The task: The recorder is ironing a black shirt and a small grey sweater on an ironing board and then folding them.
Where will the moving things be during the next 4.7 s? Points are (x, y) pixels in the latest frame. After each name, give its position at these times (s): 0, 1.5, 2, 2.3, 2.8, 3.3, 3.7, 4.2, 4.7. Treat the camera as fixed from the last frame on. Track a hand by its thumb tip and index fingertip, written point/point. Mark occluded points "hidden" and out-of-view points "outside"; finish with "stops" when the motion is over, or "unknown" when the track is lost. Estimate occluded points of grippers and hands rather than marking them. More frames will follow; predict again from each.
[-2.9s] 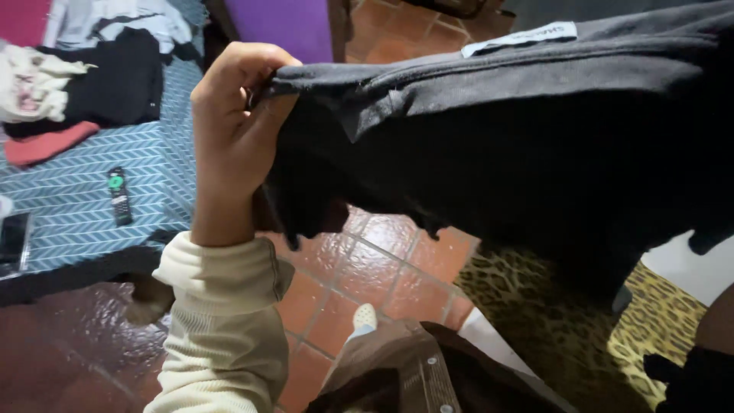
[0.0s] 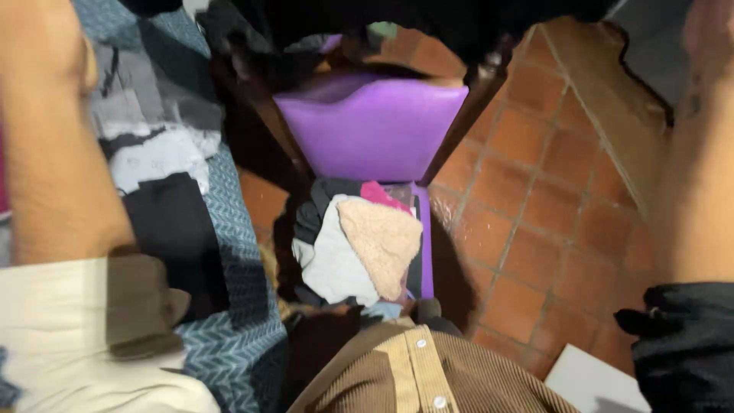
black shirt: (419, 17) hidden (354, 134) (354, 134) (354, 134) (354, 134) (354, 134) hidden hidden
small grey sweater with pink heart: (333, 264) (297, 221) (262, 251) (228, 254) (364, 280) (565, 360) outside outside outside
fluffy beige garment: (382, 241) (354, 176) (359, 148) (380, 136) stops
left hand: (45, 12)/(59, 8) (277, 230)/(263, 226) (236, 261)/(223, 240) (243, 289)/(222, 258) (315, 357)/(314, 326) (520, 365)/(551, 324) outside outside outside
right hand: outside (361, 218)/(359, 202) (343, 197)/(341, 183) (322, 228)/(312, 195) (439, 234)/(438, 198) outside/(673, 406) outside outside outside

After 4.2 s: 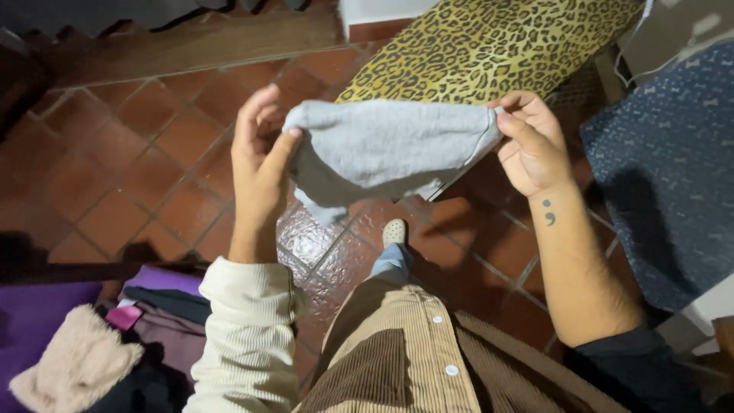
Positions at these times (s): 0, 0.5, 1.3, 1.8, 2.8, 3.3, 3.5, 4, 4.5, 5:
small grey sweater with pink heart: (384, 149) (456, 26) (445, 61) (449, 62) (453, 22) (459, 31) (473, 39) (490, 2) (475, 16) (466, 27)
left hand: (298, 133)/(275, 92) outside (439, 137)/(435, 145) (427, 143)/(423, 144) (326, 89)/(311, 91) (419, 108)/(416, 114) (452, 119)/(442, 128) (388, 26)/(372, 8) (384, 44)/(368, 44) (380, 41)/(368, 47)
right hand: (506, 118)/(511, 105) (553, 82)/(551, 72) (529, 92)/(525, 89) (521, 63)/(519, 69) outside (535, 64)/(538, 29) (578, 60)/(579, 36) outside outside (494, 35)/(494, 14)

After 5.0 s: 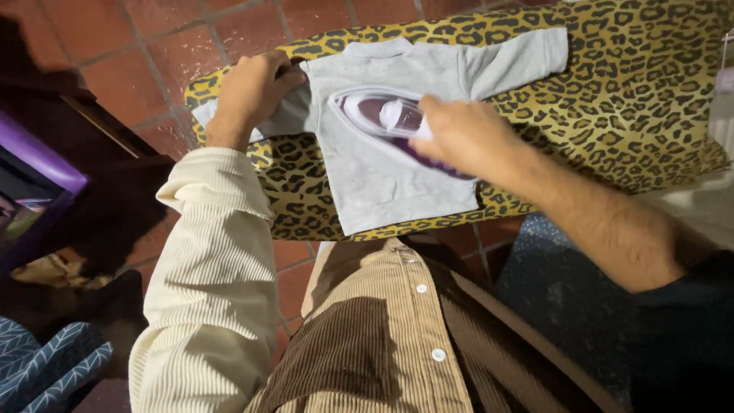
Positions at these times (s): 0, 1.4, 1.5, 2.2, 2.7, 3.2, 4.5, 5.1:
small grey sweater with pink heart: (384, 143) (384, 143) (384, 143) (384, 143) (387, 119) (401, 140) (389, 136) (389, 136)
purple and white iron: (407, 130) (420, 157) (438, 156) (428, 136) (472, 121) (402, 110) (304, 102) (395, 182)
left hand: (302, 78)/(290, 74) (348, 226)/(343, 247) (348, 226)/(344, 246) (277, 90)/(270, 66) (266, 106)/(256, 79) (239, 138)/(231, 112) (223, 155)/(201, 133) (234, 146)/(211, 118)
right hand: (419, 149)/(434, 120) (433, 171)/(445, 141) (446, 165)/(462, 133) (415, 145)/(431, 131) (459, 122)/(473, 127) (412, 131)/(422, 104) (343, 109)/(335, 86) (425, 183)/(415, 159)

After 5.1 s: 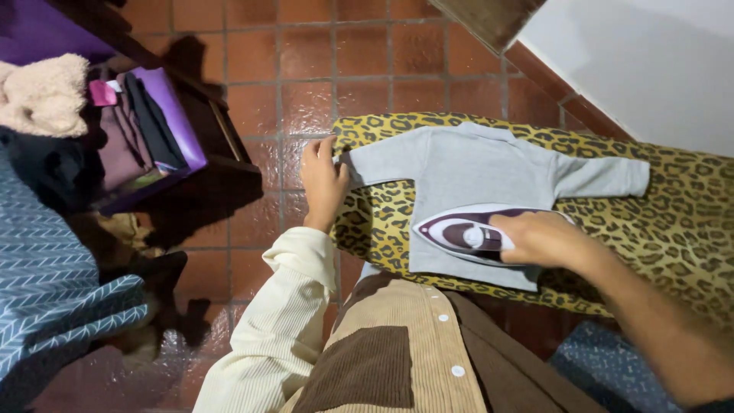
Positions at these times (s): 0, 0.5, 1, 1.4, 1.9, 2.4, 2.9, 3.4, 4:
small grey sweater with pink heart: (479, 195) (479, 195) (477, 181) (464, 178) (470, 188) stops
purple and white iron: (491, 237) (548, 219) (673, 294) (696, 325) (587, 218) (622, 220) (581, 206) (702, 229) outside
left hand: (344, 165)/(336, 139) (450, 196)/(468, 169) (564, 194)/(573, 183) (588, 204)/(604, 195) (515, 143)/(509, 135) (504, 136)/(496, 132) (503, 136)/(496, 132) (502, 168)/(519, 139) (527, 233)/(546, 196)
right hand: (503, 250)/(497, 226) (554, 224)/(560, 208) (669, 306)/(670, 298) (687, 334)/(692, 334) (587, 220)/(602, 213) (618, 215)/(635, 219) (583, 213)/(602, 202) (689, 240)/(697, 239) (722, 293)/outside

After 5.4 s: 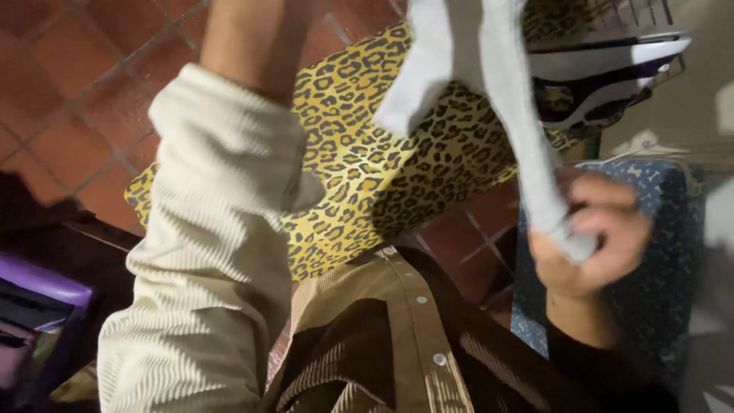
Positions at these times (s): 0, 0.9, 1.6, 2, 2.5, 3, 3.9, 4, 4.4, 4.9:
small grey sweater with pink heart: (487, 69) (339, 164) (329, 172) stops
purple and white iron: (602, 83) (562, 85) (379, 193) (381, 202) (394, 196) (441, 174) (408, 157) (416, 170) (402, 153) (406, 165)
left hand: (328, 14)/(325, 7) (189, 201)/(175, 177) (313, 278)/(317, 257) (314, 276)/(315, 259) (309, 259)/(296, 237) (314, 242)/(284, 212) (268, 132)/(254, 116) (270, 131)/(258, 121) (269, 133)/(259, 125) (268, 127)/(261, 127)
right hand: (546, 205)/(586, 193) (554, 123)/(584, 101) (401, 204)/(396, 178) (402, 226)/(387, 201) (413, 203)/(394, 178) (437, 181)/(431, 155) (400, 157)/(421, 149) (413, 169)/(428, 160) (392, 169)/(410, 153) (400, 170)/(408, 158)

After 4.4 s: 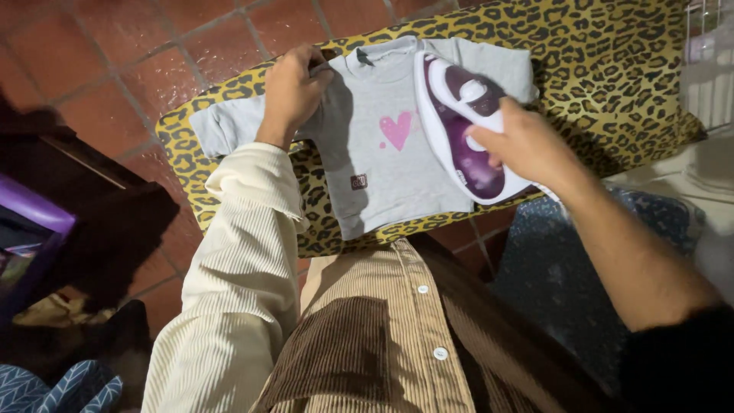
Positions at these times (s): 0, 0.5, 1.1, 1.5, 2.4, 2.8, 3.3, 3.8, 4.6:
small grey sweater with pink heart: (396, 135) (396, 135) (396, 135) (382, 161) (380, 151) (393, 149) stops
purple and white iron: (473, 128) (476, 141) (480, 133) (361, 122) (336, 98) (306, 98) (347, 140) (433, 165) (584, 192)
left hand: (329, 74)/(319, 64) (333, 68)/(321, 66) (306, 85)/(282, 75) (220, 156)/(204, 145) (205, 178)/(187, 166) (207, 173)/(189, 160) (209, 170)/(191, 153) (308, 164)/(294, 126) (434, 140)/(436, 109)
right hand: (463, 142)/(480, 130) (474, 144)/(480, 134) (481, 140)/(496, 120) (371, 144)/(375, 110) (353, 111)/(336, 85) (320, 111)/(317, 76) (344, 154)/(354, 146) (427, 172)/(427, 165) (587, 206)/(584, 206)

